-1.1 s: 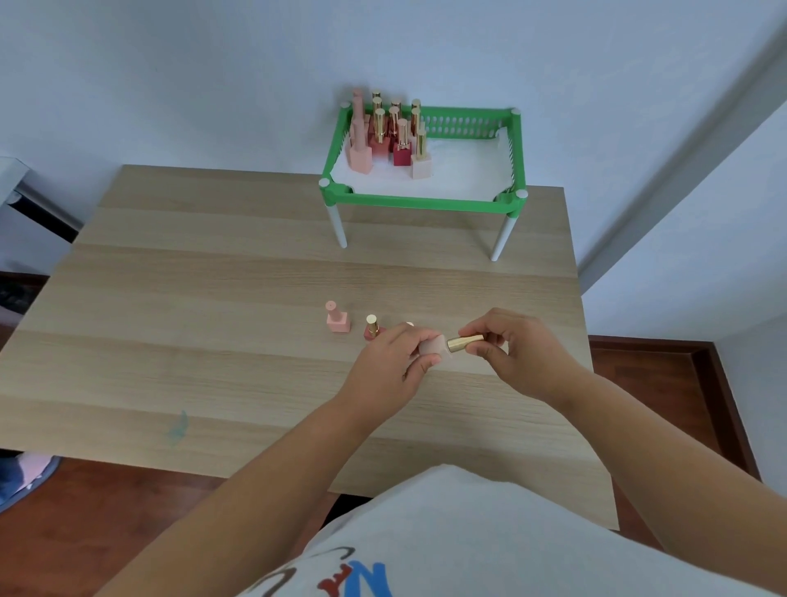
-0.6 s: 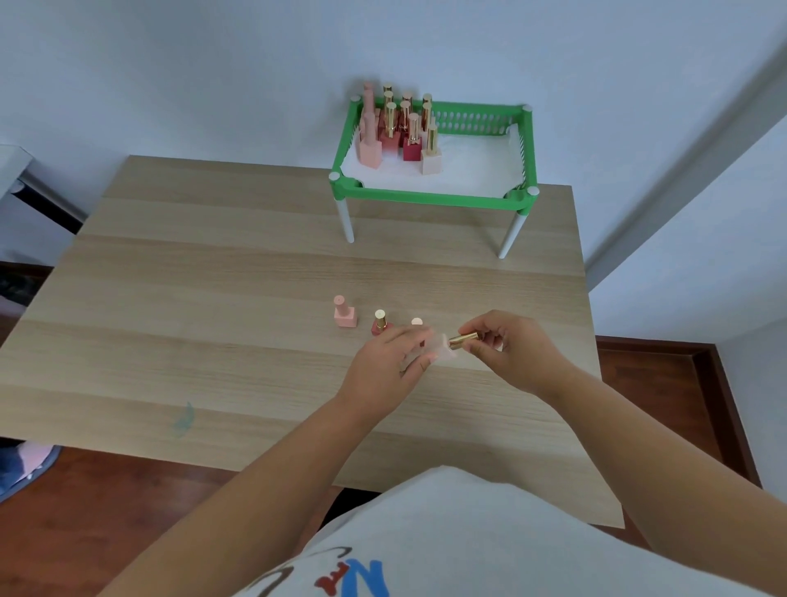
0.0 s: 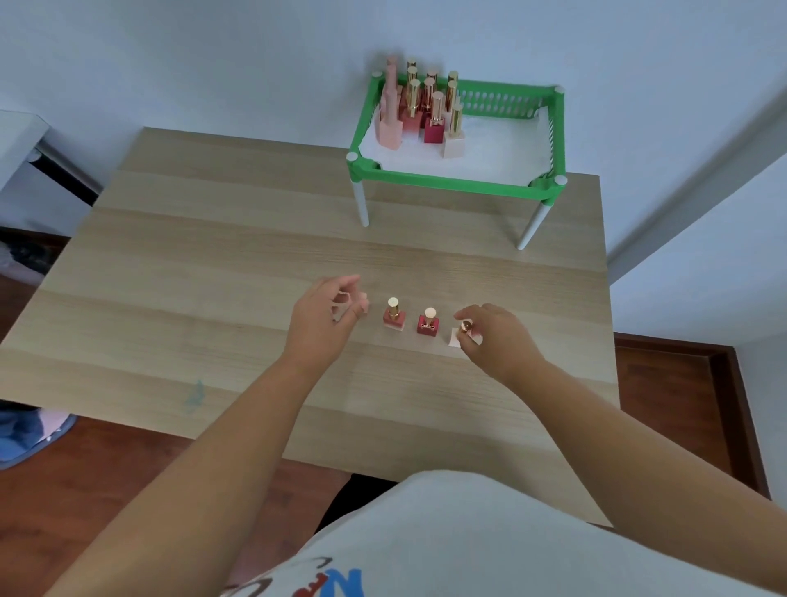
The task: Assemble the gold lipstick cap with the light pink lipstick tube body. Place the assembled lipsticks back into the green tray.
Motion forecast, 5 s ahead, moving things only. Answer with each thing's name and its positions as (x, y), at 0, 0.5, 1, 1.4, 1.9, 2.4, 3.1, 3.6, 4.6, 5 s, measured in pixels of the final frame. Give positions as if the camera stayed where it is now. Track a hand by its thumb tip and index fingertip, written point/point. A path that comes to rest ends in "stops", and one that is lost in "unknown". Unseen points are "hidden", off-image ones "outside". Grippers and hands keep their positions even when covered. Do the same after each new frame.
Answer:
pink bottle with pink cap: (358, 299) (358, 299) (355, 298) (363, 209) (381, 124) (388, 128) (391, 131) (388, 124) (392, 118) (393, 119)
coral bottle with gold cap: (393, 315) (393, 315) (392, 310) (411, 217) (425, 126) (408, 133) (415, 132) (414, 123) stops
left hand: (366, 300)/(360, 277) (353, 296)/(350, 273) (353, 293)/(355, 282) (356, 201)/(360, 187) (374, 111)/(382, 95) (387, 117)/(395, 95) (395, 148)/(393, 99) (392, 137)/(387, 105) (390, 129)/(383, 106) (390, 131)/(383, 107)
right hand: (461, 333)/(455, 317) (391, 310)/(395, 290) (393, 297)/(393, 288) (417, 193)/(422, 179) (427, 96)/(430, 84) (409, 105)/(407, 96) (414, 145)/(422, 127) (415, 136)/(427, 127) (412, 133)/(419, 123) (409, 134)/(419, 125)

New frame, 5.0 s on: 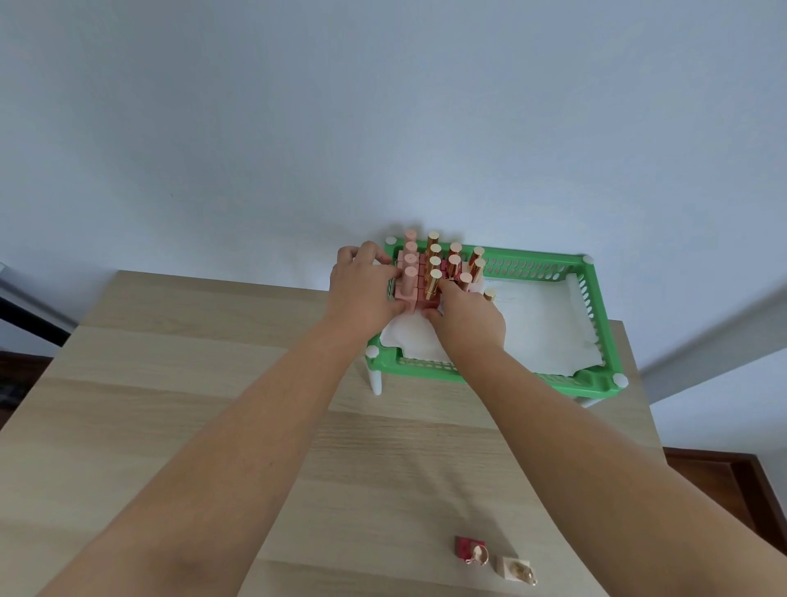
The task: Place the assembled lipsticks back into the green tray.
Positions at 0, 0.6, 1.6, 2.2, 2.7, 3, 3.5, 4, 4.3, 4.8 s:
coral bottle with gold cap: (432, 291) (418, 271) stops
dark red bottle with gold cap: (471, 550) (471, 550) (473, 546) (494, 450) (467, 333) (456, 320) (463, 310) (462, 311) (459, 308) (456, 303)
pale pink bottle with gold cap: (516, 570) (516, 570) (519, 576) (530, 457) (502, 331) (488, 330) (490, 319) (483, 313) (476, 305) (472, 299)
left hand: (408, 306)/(399, 277) (465, 457)/(462, 427) (487, 561)/(488, 542) (493, 449)/(500, 427) (475, 325)/(474, 305) (463, 313)/(466, 297) (464, 310)/(466, 273) (449, 319)/(467, 271) (448, 315)/(461, 268) (441, 307)/(459, 258)
right hand: (430, 307)/(440, 295) (530, 469)/(518, 451) (528, 594)/(520, 574) (540, 462)/(539, 445) (510, 329)/(506, 308) (494, 329)/(487, 309) (499, 335)/(506, 302) (482, 331)/(485, 298) (475, 321)/(480, 288) (470, 317)/(486, 276)

